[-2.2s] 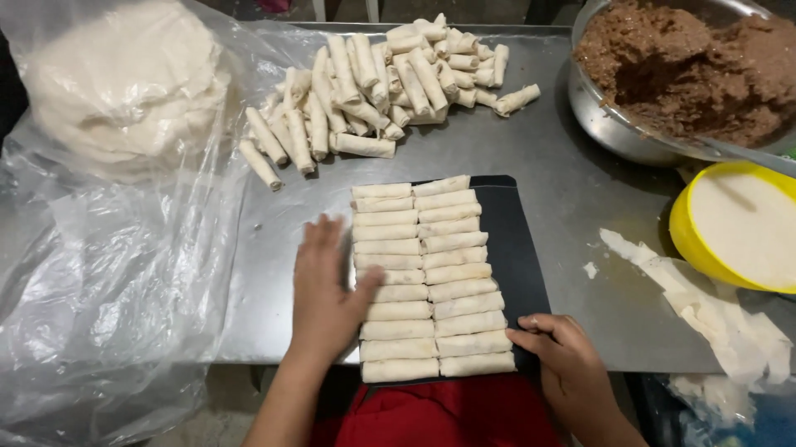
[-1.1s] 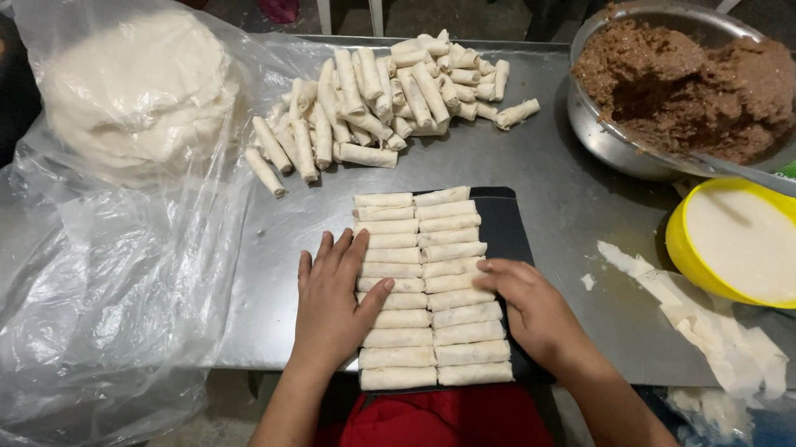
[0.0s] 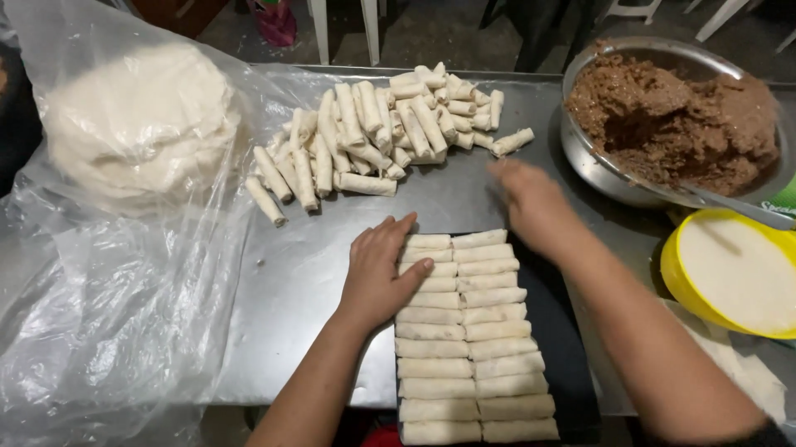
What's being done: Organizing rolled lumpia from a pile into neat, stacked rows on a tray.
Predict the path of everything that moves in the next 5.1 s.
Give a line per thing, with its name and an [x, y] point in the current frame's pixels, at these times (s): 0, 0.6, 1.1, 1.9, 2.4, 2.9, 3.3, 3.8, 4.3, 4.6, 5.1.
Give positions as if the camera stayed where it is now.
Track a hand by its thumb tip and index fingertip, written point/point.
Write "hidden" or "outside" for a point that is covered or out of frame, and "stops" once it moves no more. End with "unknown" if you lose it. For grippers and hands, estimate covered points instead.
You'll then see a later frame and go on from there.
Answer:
lumpia roll: hidden hidden [459, 200] [459, 201] [427, 239] stops
lumpia roll: hidden hidden [474, 200] [482, 188] [481, 186] [436, 250] [424, 255] stops
lumpia roll: hidden hidden hidden hidden hidden hidden hidden [358, 100] [487, 200] [435, 273] [419, 272]
left hand: [433, 263]/[414, 217] [420, 259]/[413, 221] [410, 262]/[407, 210] [408, 256]/[405, 206] [407, 249]/[417, 217] [418, 272]/[417, 212] [414, 268]/[423, 226] [409, 272]/[422, 228] [416, 272]/[420, 219] [421, 285]/[419, 218] [420, 294]/[425, 221]
right hand: [512, 193]/[490, 175] [410, 149]/[396, 125] [456, 224]/[476, 205] [475, 215]/[475, 204] [450, 219]/[446, 206] [455, 260]/[451, 237] [442, 243]/[441, 238] [368, 142]/[374, 140] [486, 195]/[495, 182] [459, 291]/[466, 268] [452, 273]/[448, 275]

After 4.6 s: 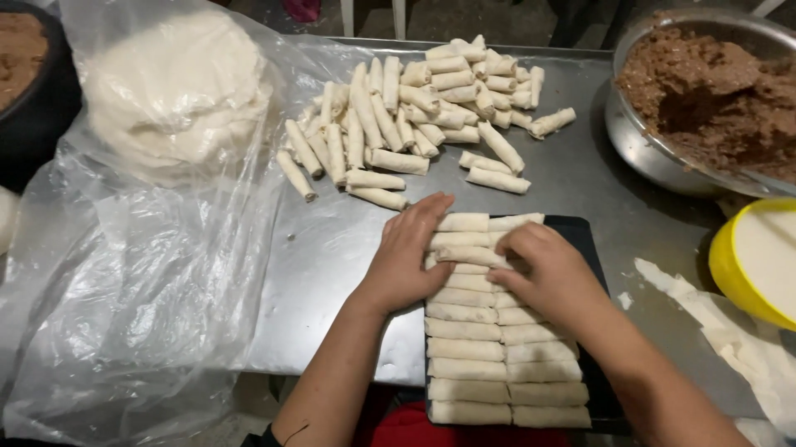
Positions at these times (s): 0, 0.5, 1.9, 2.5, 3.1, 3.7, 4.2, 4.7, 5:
lumpia roll: [499, 181] [499, 181] [475, 272] [454, 269] [467, 266] stops
lumpia roll: [485, 164] [485, 164] [525, 279] [507, 272] [470, 282] stops
lumpia roll: [501, 147] [501, 147] [486, 321] [567, 308] [484, 300] [472, 298] stops
left hand: [451, 267]/[452, 199] [450, 277]/[459, 202] [475, 312]/[456, 194] [468, 282]/[461, 209] [453, 235]/[451, 194] [371, 229]/[384, 185] [511, 330]/[477, 218] [513, 287]/[471, 195] [364, 202]/[371, 193]
right hand: [490, 276]/[498, 252] [483, 257]/[480, 259] [502, 311]/[482, 299] [534, 293]/[555, 304] [496, 315]/[483, 277] [496, 293]/[490, 252] [579, 250]/[548, 217] [516, 285]/[513, 243] [513, 290]/[511, 246]

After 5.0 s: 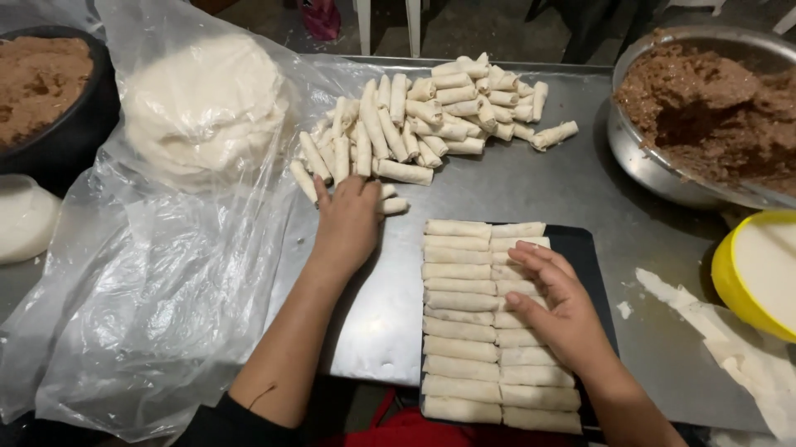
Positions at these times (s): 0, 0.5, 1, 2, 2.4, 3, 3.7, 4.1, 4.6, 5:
lumpia roll: [377, 191] [469, 313] [466, 317] [464, 311] stops
lumpia roll: [383, 205] [493, 338] [496, 344] [462, 330] stops
lumpia roll: hidden hidden hidden hidden [300, 176] [523, 330] [486, 351] [465, 353] [457, 349] [457, 349]
left hand: [370, 209]/[377, 201] [473, 325]/[475, 301] [471, 331]/[464, 272] [399, 193]/[343, 138] [310, 194]/[298, 166] [498, 341]/[515, 277] [459, 322]/[465, 265] [376, 297]/[386, 240] [420, 289]/[427, 246] [387, 286]/[402, 242]
right hand: [509, 295]/[509, 253] [504, 350]/[498, 322] [512, 362]/[516, 339] [526, 335]/[507, 304] [505, 358]/[502, 303] [512, 345]/[512, 293] [502, 371]/[505, 351] [499, 358]/[495, 345] [479, 380]/[474, 363] [476, 379]/[473, 332]

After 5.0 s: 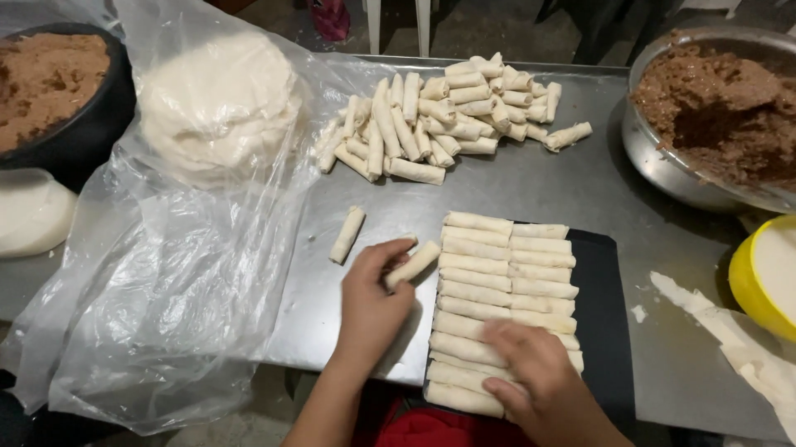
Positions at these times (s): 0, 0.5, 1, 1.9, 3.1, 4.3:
lumpia roll: [412, 266] [523, 334] [522, 339] hidden hidden [477, 359]
left hand: [396, 286]/[411, 242] [488, 376]/[503, 300] [490, 355]/[495, 292] [513, 375]/[490, 285] [512, 371]/[489, 283] [453, 244]/[432, 203]
right hand: [484, 382]/[482, 334] [535, 357]/[533, 322] [542, 353]/[528, 323] [517, 247]/[494, 231] [529, 313]/[496, 286] [521, 249]/[493, 235]

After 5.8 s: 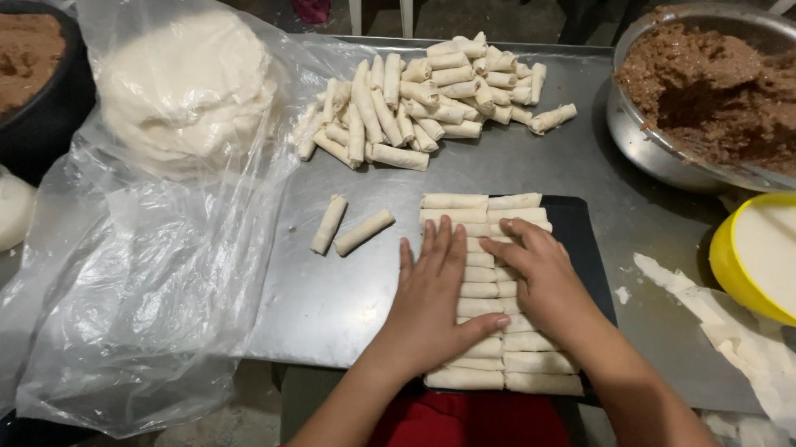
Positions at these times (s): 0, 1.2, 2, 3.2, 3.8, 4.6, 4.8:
lumpia roll: [364, 232] [364, 232] [347, 229] [455, 362] [474, 345] stops
lumpia roll: [328, 223] [328, 223] [322, 221] [436, 288] [443, 283] [527, 309] [527, 308]
left hand: [511, 317]/[463, 227] [489, 364]/[447, 256] [345, 244]/[334, 237] [454, 377]/[447, 302] [455, 368]/[454, 297] [464, 375]/[479, 277] [459, 362]/[476, 277]
right hand: [523, 270]/[482, 241] [535, 330]/[508, 320] [531, 345]/[514, 330] [479, 373]/[473, 362] [493, 317]/[473, 297] [546, 329]/[540, 297] [546, 326]/[540, 296]

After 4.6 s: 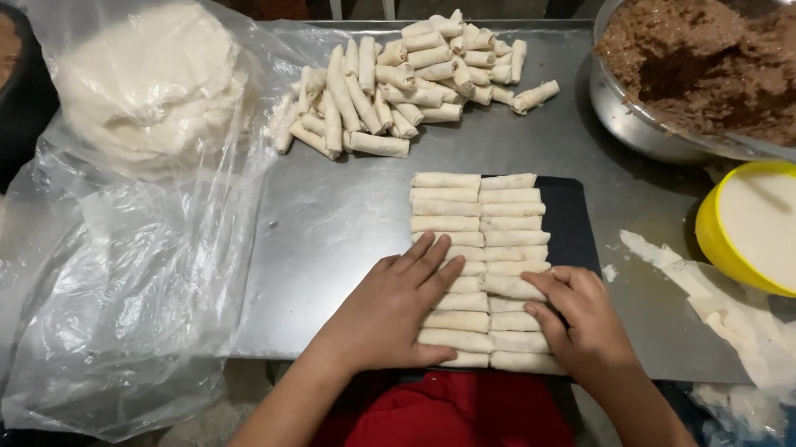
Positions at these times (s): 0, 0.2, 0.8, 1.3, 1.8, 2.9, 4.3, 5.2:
lumpia roll: [514, 288] [514, 287] [474, 351] [459, 351] stops
left hand: [451, 357]/[463, 259] [445, 344]/[459, 259] [439, 325]/[427, 236] [488, 375]/[456, 265] [486, 358]/[468, 273] [487, 356]/[469, 274] [530, 298]/[483, 214] [360, 145]/[365, 102]
right hand: [532, 306]/[526, 275] [533, 304]/[526, 274] [509, 371]/[507, 352] [480, 356]/[478, 331] [504, 322]/[482, 292] [507, 273]/[472, 236] [565, 268]/[570, 226] [517, 264]/[511, 229]

